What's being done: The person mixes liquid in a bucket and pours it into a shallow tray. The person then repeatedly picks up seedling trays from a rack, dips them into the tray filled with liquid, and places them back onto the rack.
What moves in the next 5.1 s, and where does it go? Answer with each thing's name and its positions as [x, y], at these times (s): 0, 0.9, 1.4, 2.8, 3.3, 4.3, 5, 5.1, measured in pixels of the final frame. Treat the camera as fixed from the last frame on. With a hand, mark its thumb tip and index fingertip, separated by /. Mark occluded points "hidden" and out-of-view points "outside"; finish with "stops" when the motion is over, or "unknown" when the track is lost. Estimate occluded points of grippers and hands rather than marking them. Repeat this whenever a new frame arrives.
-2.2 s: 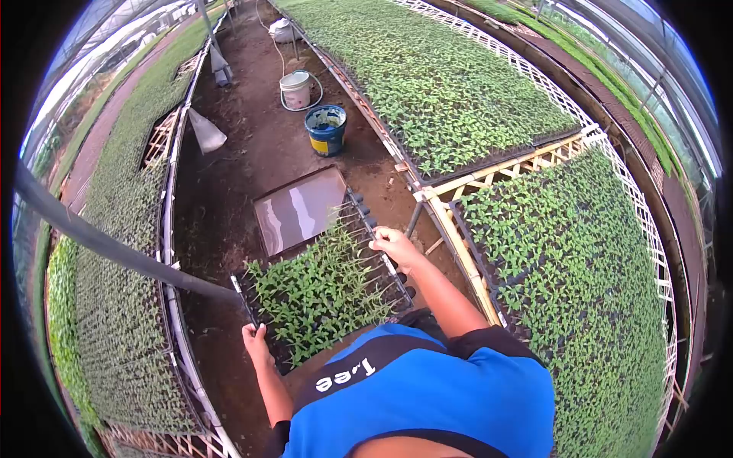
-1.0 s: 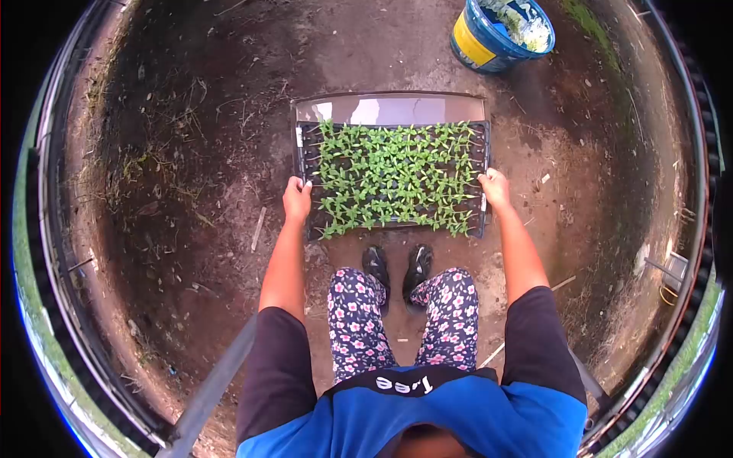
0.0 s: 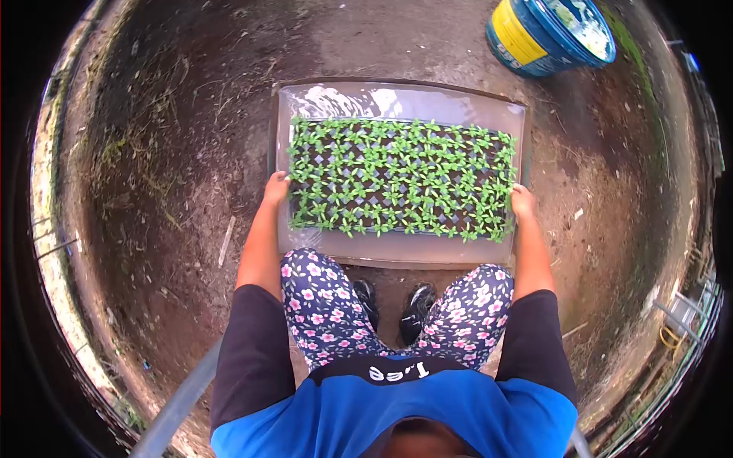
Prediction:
black seedling tray with green seedlings: [400, 179] [402, 180] [402, 181] [417, 186] [350, 260] outside outside outside
left hand: [289, 179]/[283, 174] [290, 179]/[290, 177] [290, 179]/[292, 178] [218, 179]/[203, 183] [54, 230]/[51, 237] outside outside outside
right hand: [511, 190]/[511, 185] [511, 192]/[506, 186] [510, 194]/[506, 185] [605, 207]/[611, 213] unknown

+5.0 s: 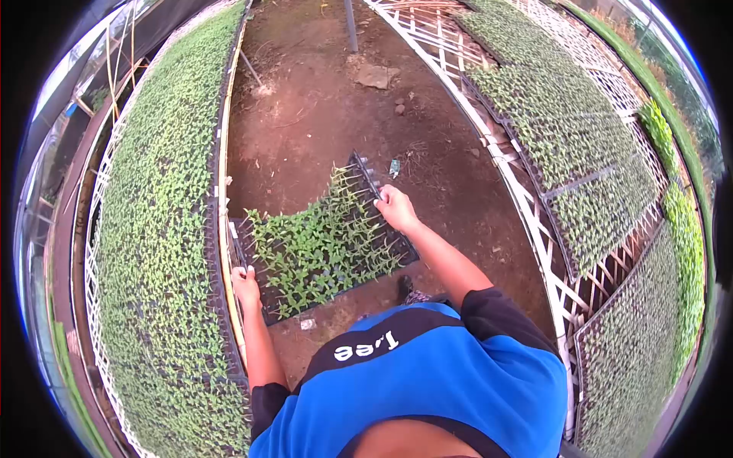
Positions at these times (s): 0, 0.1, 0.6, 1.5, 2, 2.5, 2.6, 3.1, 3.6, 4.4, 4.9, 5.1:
black seedling tray with green seedlings: [321, 246] [318, 220] [314, 101] [344, 1] outside outside stops
left hand: [250, 267]/[246, 275] [244, 243]/[240, 251] [261, 112]/[258, 114] outside outside outside outside outside outside [330, 8]/[330, 8] [361, 1]/[363, 0] outside
right hand: [377, 202]/[388, 201] [368, 164]/[379, 163] [352, 55]/[359, 54] outside outside outside outside outside outside [350, 9]/[355, 10] outside outside

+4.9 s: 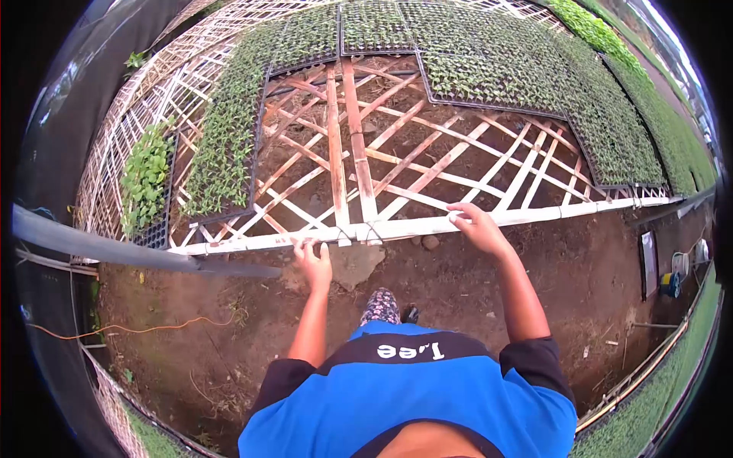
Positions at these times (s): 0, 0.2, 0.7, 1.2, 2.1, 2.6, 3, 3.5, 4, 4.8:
black seedling tray with green seedlings: [374, 27] [374, 27] [374, 27] [369, 22] outside outside [500, 41] [658, 258] [642, 321] [686, 296]
left hand: [324, 247]/[316, 241] [339, 217]/[331, 208] [341, 188]/[329, 179] [342, 178]/[329, 173] [343, 184]/[329, 180] [337, 156]/[324, 150] unknown
right hand: [454, 221]/[452, 211] [440, 171]/[435, 166] [390, 59]/[388, 61] [378, 47]/[380, 52] outside outside unknown

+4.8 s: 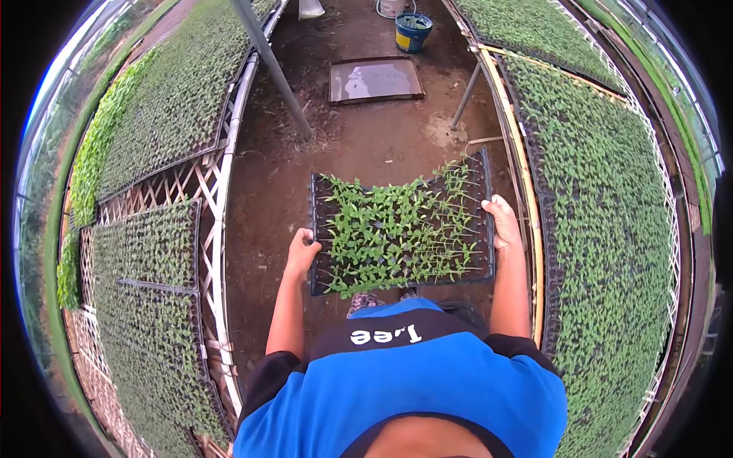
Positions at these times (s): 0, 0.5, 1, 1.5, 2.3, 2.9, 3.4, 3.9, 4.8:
black seedling tray with green seedlings: [401, 232] [371, 67] [365, 20] [369, 47] [371, 78] [372, 80] [372, 81] [372, 80] [370, 69]
left hand: [318, 245]/[313, 237] [316, 90]/[311, 86] [324, 33]/[322, 31] [345, 51]/[342, 51] [336, 83]/[333, 84] [334, 84]/[332, 85] [333, 85]/[333, 86] [334, 84]/[334, 86] [343, 71]/[339, 73]
right hand: [484, 202]/[488, 204] [428, 46]/[430, 46] [403, 8]/[405, 9] [395, 44]/[398, 45] [409, 74]/[412, 76] [413, 79]/[414, 79] [413, 79]/[411, 79] [411, 77]/[411, 78] [401, 67]/[403, 68]

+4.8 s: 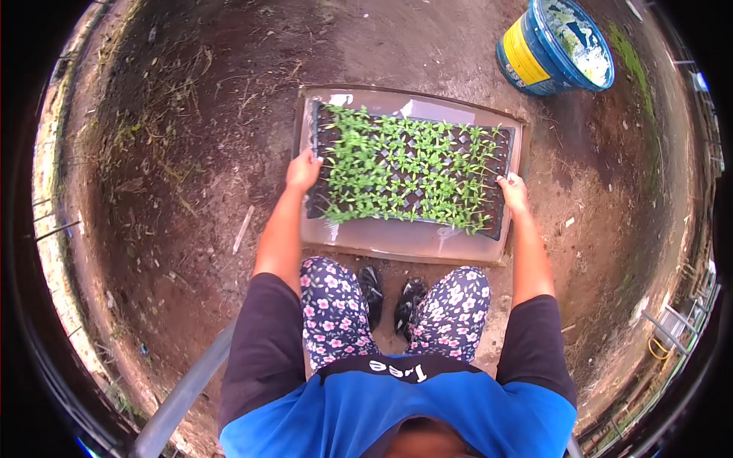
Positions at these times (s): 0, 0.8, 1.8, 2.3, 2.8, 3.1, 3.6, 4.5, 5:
black seedling tray with green seedlings: [409, 168] [419, 406] outside outside outside outside outside outside outside
left hand: [321, 160]/[312, 162] [109, 300]/[103, 300] outside outside outside outside outside outside outside
right hand: [497, 177]/[501, 184] [702, 240]/[713, 264] outside outside outside outside outside outside outside

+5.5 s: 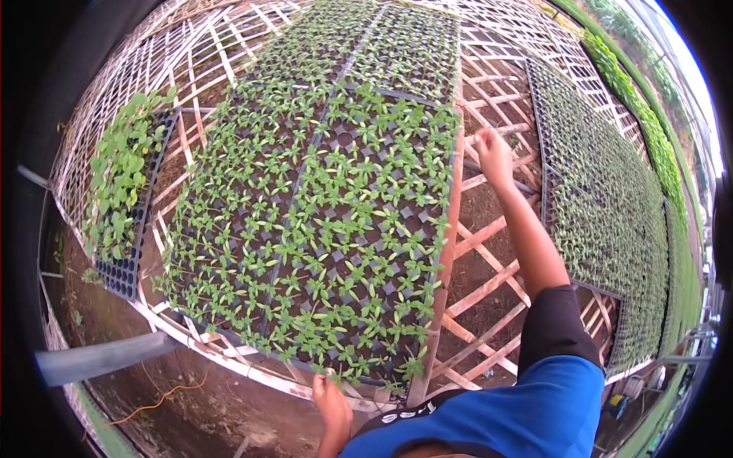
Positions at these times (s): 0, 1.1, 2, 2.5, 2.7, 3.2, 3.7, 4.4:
black seedling tray with green seedlings: [366, 229] [361, 257] stops
black seedling tray with green seedlings: [582, 240] [582, 240] [613, 350] [608, 382] [613, 382] [613, 380] [596, 393] [601, 455]
left hand: [332, 373]/[330, 374] [327, 396]/[322, 381] outside/[464, 449] [573, 420]/[573, 414] [580, 408]/[579, 403] [627, 349]/[625, 346] [603, 288]/[590, 286] [622, 417]/[626, 411]
right hand: [477, 137]/[480, 137] [528, 285]/[521, 276] [578, 372]/[577, 370] [577, 408]/[575, 406] [547, 426]/[548, 422] [573, 426]/[571, 431] [594, 451]/[595, 452] outside

